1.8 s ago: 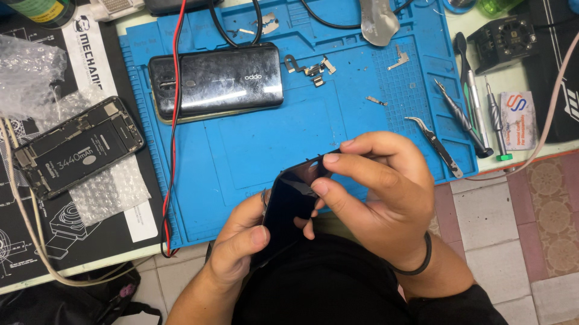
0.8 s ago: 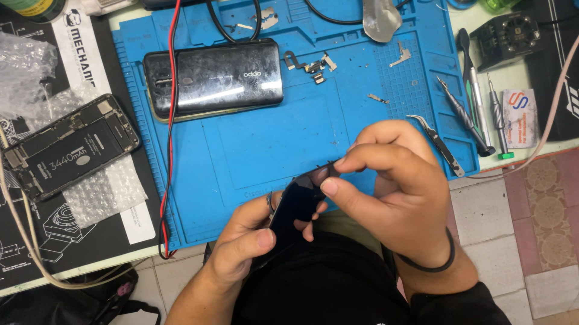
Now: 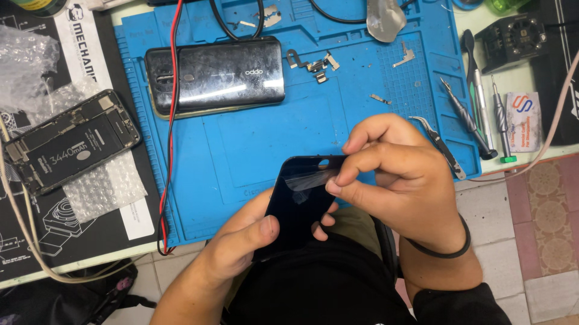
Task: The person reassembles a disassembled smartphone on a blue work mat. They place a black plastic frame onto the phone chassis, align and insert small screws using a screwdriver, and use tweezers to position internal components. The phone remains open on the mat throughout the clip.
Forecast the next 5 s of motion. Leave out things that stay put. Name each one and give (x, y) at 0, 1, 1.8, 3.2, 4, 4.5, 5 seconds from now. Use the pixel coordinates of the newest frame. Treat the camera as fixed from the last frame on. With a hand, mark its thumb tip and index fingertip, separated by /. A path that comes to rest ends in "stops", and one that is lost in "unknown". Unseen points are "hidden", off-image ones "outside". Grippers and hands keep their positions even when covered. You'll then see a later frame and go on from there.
black phone screen assembly: (299, 204) (270, 194) (264, 178) (326, 188) (333, 184) (336, 194) (339, 204)
small home button with flex cable: hidden (328, 170) (327, 167) (373, 183) (367, 179) (366, 187) (363, 197)
left hand: (272, 217)/(325, 190) (261, 230)/(291, 178) (265, 211)/(284, 156) (339, 221)/(323, 147) (345, 219)/(326, 143) (346, 229)/(332, 150) (354, 244)/(346, 165)
right hand: (331, 191)/(342, 180) (339, 173)/(332, 160) (341, 177)/(334, 163) (382, 190)/(390, 175) (372, 185)/(371, 177) (367, 198)/(378, 184) (361, 209)/(393, 156)

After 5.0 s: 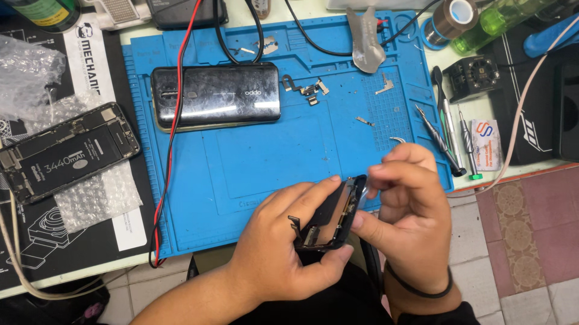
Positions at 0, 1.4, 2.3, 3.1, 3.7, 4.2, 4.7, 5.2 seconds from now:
black phone screen assembly: (329, 215) (312, 212) (279, 198) (284, 197) (285, 202) (286, 202) (287, 208) (290, 216)
small home button with flex cable: (352, 209) hidden (337, 186) (349, 186) (349, 190) (353, 193) (354, 191) (360, 201)
left hand: (344, 254)/(336, 179) (308, 250)/(328, 194) (308, 221)/(307, 173) (298, 203)/(320, 169) (307, 216)/(322, 175) (309, 220)/(323, 176) (311, 228)/(323, 181) (310, 221)/(329, 187)
right hand: (350, 220)/(377, 171) (331, 206)/(351, 170) (341, 197)/(345, 178) (344, 197)/(354, 179) (350, 194)/(353, 189) (345, 197)/(354, 185) (353, 198)/(363, 185) (362, 206)/(371, 176)

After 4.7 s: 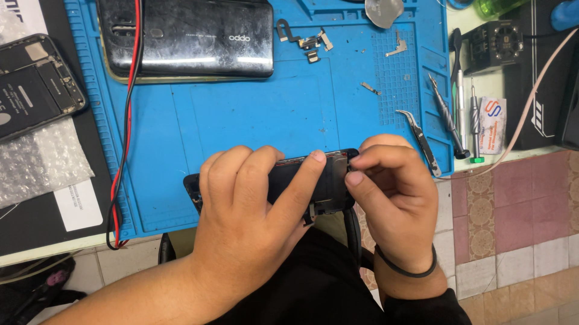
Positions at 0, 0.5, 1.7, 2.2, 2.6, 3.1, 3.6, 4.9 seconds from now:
black phone screen assembly: (275, 184) (278, 193) (257, 171) (259, 173) (260, 175) (261, 176) (255, 181) (253, 179)
small home button with flex cable: (350, 169) (354, 179) (315, 167) (321, 167) (322, 167) (324, 169) hidden (316, 168)
left hand: (299, 206)/(320, 157) (300, 200)/(327, 164) (300, 220)/(290, 143) (297, 218)/(282, 158) (299, 216)/(282, 164) (303, 216)/(285, 164) (321, 224)/(313, 156) (312, 227)/(305, 178)
right hand: (348, 176)/(362, 163) (355, 184)/(369, 153) (334, 174)/(329, 163) (340, 175)/(324, 160) (342, 176)/(320, 156) (341, 173)/(328, 157) (342, 165)/(336, 155) (331, 175)/(318, 155)

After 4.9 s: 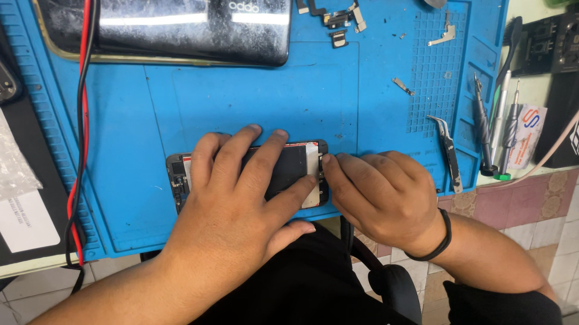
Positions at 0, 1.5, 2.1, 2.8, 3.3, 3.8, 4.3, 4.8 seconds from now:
black phone screen assembly: (249, 179) (250, 195) (258, 197) (277, 204) (259, 224) (273, 203) (246, 181) (259, 181)
small home button with flex cable: (322, 169) (328, 189) (335, 187) hidden hidden hidden (315, 174) (326, 172)
left hand: (312, 238)/(309, 182) (282, 212)/(310, 213) (296, 214)/(333, 221) (305, 219)/(211, 154) (282, 211)/(208, 188) (280, 203)/(258, 182) (279, 205)/(316, 166) (288, 212)/(329, 164)
right hand: (337, 177)/(326, 156) (328, 201)/(337, 185) (335, 195)/(352, 184) (256, 205)/(277, 176) (243, 226)/(272, 209) (293, 214)/(301, 196) (315, 187)/(325, 179) (325, 180)/(337, 174)

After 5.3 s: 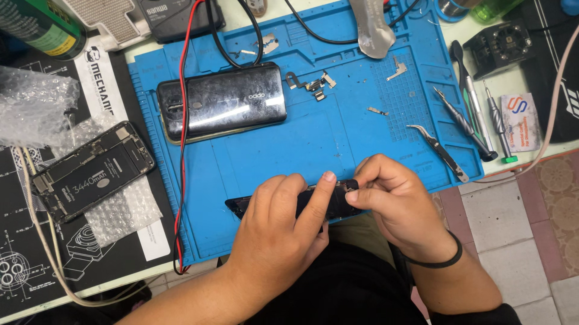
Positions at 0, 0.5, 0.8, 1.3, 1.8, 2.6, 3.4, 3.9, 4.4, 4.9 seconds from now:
right hand: (352, 195)/(360, 188) (355, 192)/(359, 184) (352, 191)/(358, 182) (353, 191)/(359, 184) (355, 193)/(362, 185) (355, 185)/(360, 177) (356, 183)/(358, 178) (354, 186)/(353, 175) (356, 182)/(359, 175) (357, 181)/(358, 178)

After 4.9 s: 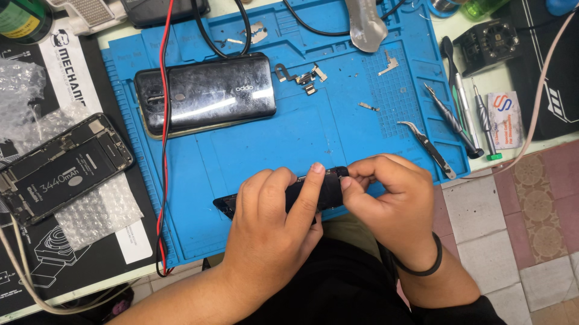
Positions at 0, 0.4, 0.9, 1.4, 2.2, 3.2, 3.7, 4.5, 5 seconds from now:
black phone screen assembly: (286, 194) (284, 194) (283, 195) (282, 193) (272, 184) (274, 188) (275, 190) stops
small home button with flex cable: (342, 178) (341, 179) (341, 178) (338, 177) (322, 172) (323, 175) (325, 177) stops
left hand: (311, 212)/(321, 168) (310, 213)/(319, 168) (311, 211)/(320, 168) (308, 210)/(317, 165) (298, 209)/(303, 147) (273, 236)/(223, 175) (272, 232)/(224, 176) (266, 225)/(225, 177) (266, 228)/(227, 180)
right hand: (346, 177)/(348, 174) (344, 177)/(348, 174) (345, 178)/(348, 175) (344, 178)/(345, 171) (353, 174)/(356, 154) (402, 175)/(424, 172) (387, 145)/(397, 141) (402, 117)/(403, 108) (370, 105)/(361, 92)

